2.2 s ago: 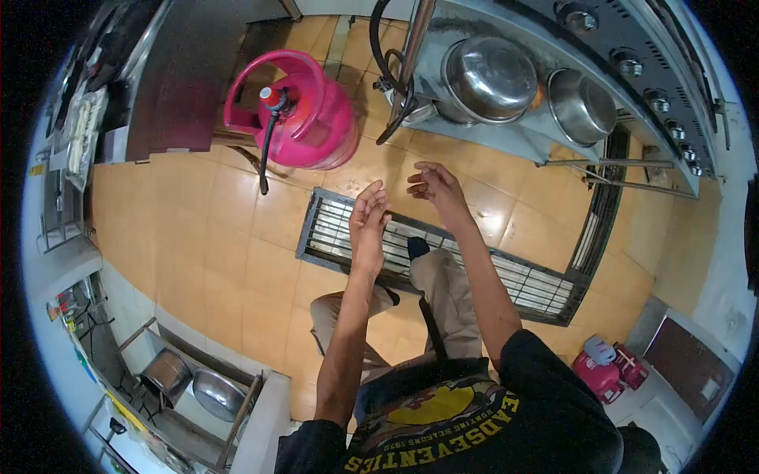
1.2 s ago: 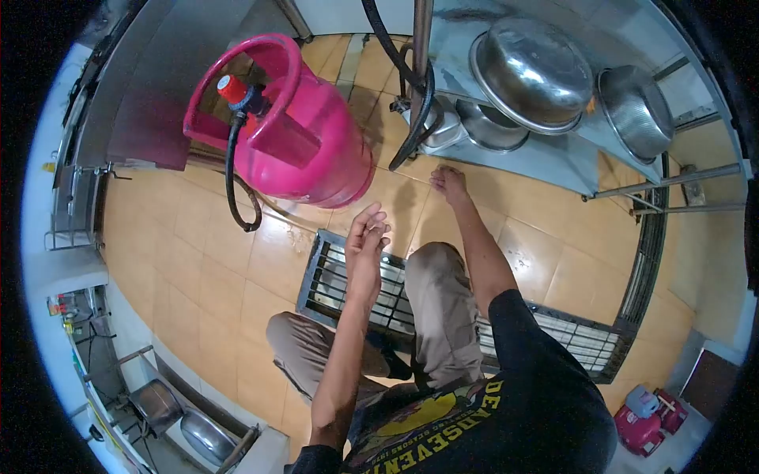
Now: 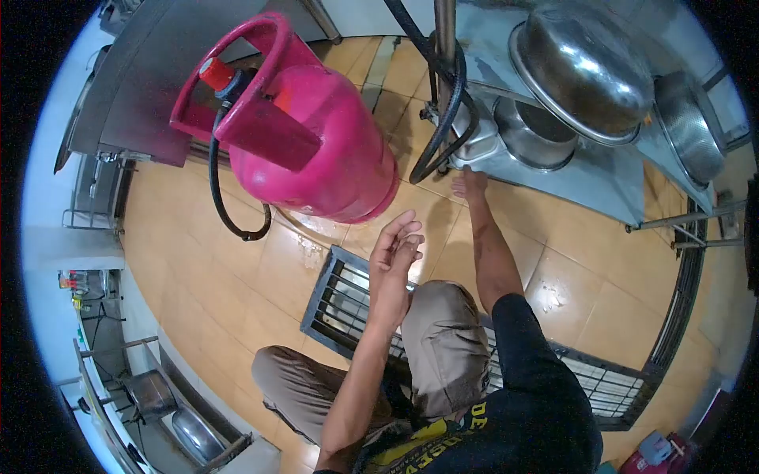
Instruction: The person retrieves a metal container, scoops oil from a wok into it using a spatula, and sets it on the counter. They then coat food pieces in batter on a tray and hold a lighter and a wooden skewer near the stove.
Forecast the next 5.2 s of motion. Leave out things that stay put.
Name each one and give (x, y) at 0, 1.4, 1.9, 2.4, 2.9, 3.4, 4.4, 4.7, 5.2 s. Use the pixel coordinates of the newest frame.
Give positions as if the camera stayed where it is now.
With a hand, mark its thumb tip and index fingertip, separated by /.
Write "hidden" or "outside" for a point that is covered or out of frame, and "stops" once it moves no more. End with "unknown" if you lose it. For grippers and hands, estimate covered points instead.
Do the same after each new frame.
left hand: (414, 240)/(409, 215) (174, 460)/(208, 368) unknown
right hand: (463, 166)/(460, 174) (624, 314)/(628, 263) unknown

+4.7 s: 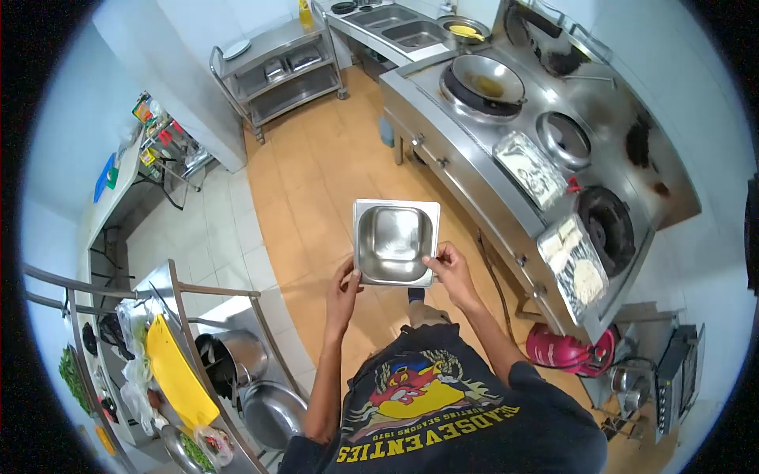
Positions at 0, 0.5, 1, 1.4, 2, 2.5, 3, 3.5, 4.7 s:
square stainless steel container: (396, 242) (376, 167) (362, 121) (380, 96) (399, 77) stops
left hand: (357, 275)/(352, 261) (346, 194)/(349, 191) (330, 139)/(338, 138) (336, 113)/(341, 114) (352, 98)/(353, 100) (343, 99)/(343, 101) (324, 105)/(326, 105) (280, 143)/(284, 142) (264, 242)/(265, 236)
right hand: (424, 262)/(431, 261) (403, 186)/(410, 178) (384, 142)/(392, 136) (399, 114)/(406, 110) (410, 92)/(418, 92) (409, 91)/(419, 92) (415, 91)/(428, 90) (386, 124)/(386, 124) (380, 166)/(387, 145)

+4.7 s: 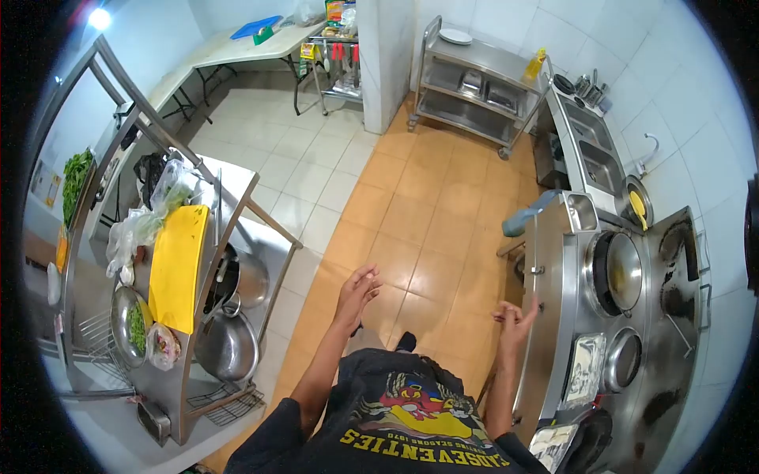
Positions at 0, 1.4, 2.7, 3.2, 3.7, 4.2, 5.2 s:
left hand: (371, 278)/(374, 268) (197, 309)/(200, 300) (163, 288)/(168, 279) (173, 278)/(179, 268) (222, 270)/(230, 259) (285, 282)/(294, 270) (280, 298)/(292, 286)
right hand: (515, 308)/(533, 294) (249, 280)/(258, 256) (210, 272)/(217, 252) (223, 273)/(235, 255) (302, 303)/(318, 284) (395, 369)/(425, 364) (333, 398)/(363, 395)

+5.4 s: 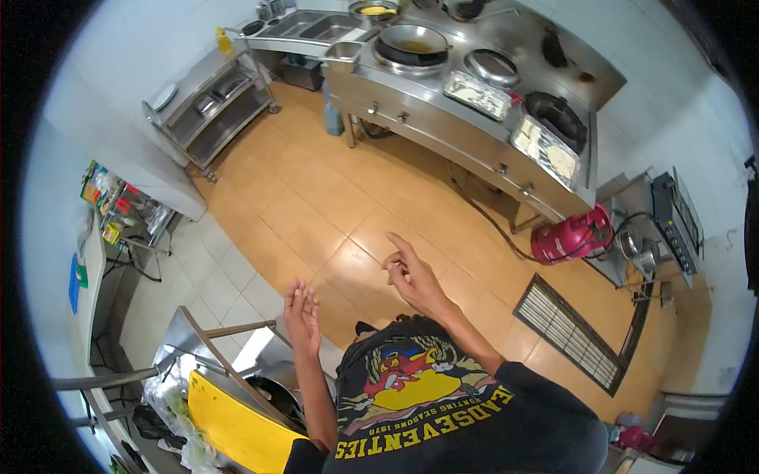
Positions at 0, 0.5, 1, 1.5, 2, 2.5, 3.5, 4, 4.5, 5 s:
left hand: (299, 294)/(295, 281) (378, 261)/(369, 250) (385, 260)/(378, 250) (353, 288)/(345, 278) (282, 317)/(277, 307) (230, 327)/(226, 318) (136, 263)/(137, 260) (114, 256)/(115, 254) (105, 235)/(107, 235) (94, 216)/(96, 214)
right hand: (391, 269)/(391, 236) (473, 244)/(469, 216) (476, 227)/(468, 201) (433, 230)/(420, 207) (342, 259)/(327, 236) (257, 272)/(245, 253) (149, 203)/(144, 200) (125, 210)/(122, 208) (112, 189)/(109, 190) (106, 185)/(107, 184)

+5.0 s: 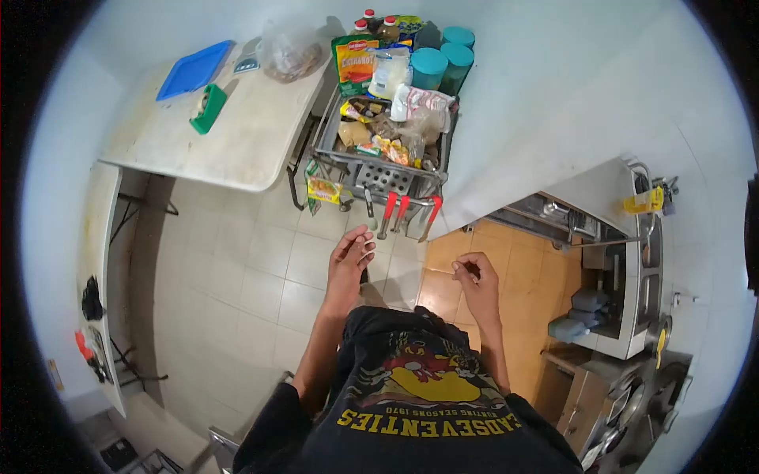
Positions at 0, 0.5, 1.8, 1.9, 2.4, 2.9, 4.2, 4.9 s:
square stainless steel container: (624, 386) (624, 386) (624, 386) (624, 386) (624, 386) (624, 386) (610, 411) (604, 442)
left hand: (360, 240)/(364, 229) (354, 174)/(362, 168) (571, 369)/(573, 366) (580, 371)/(580, 369) (612, 403)/(611, 402) (604, 419)/(604, 415) (619, 413)/(620, 407) (616, 426)/(617, 420)
right hand: (460, 265)/(460, 260) (448, 228)/(447, 223) (564, 424)/(565, 418) (570, 426)/(572, 420) (582, 445)/(584, 441) (595, 457)/(596, 453) (602, 428)/(601, 426) (590, 455)/(590, 454)

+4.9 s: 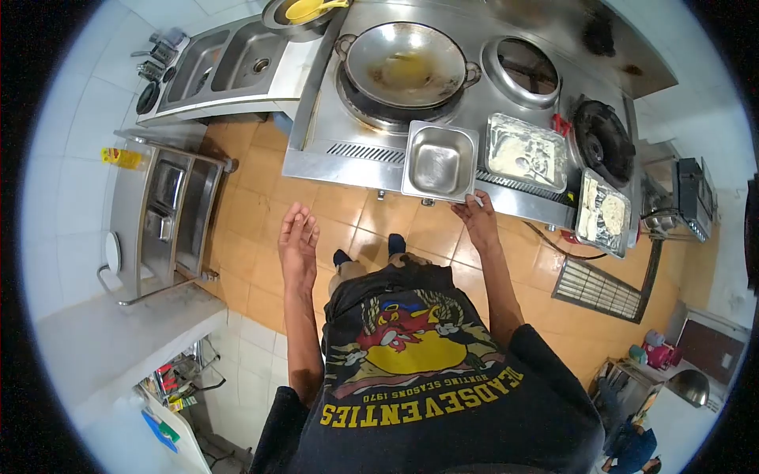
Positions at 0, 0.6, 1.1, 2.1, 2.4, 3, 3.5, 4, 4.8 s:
square stainless steel container: (440, 161) (453, 159) (421, 160) (323, 158) stops
left hand: (299, 218)/(298, 205) (302, 218)/(301, 205) (302, 219)/(301, 207) (256, 265)/(255, 252) (248, 283)/(250, 269) (318, 347)/(312, 335) (340, 431)/(331, 423) outside outside
right hand: (469, 196)/(471, 193) (483, 195)/(482, 192) (458, 189)/(457, 184) (364, 178)/(367, 172) (380, 198)/(378, 194) (344, 308)/(334, 301) (341, 406)/(334, 403) outside outside

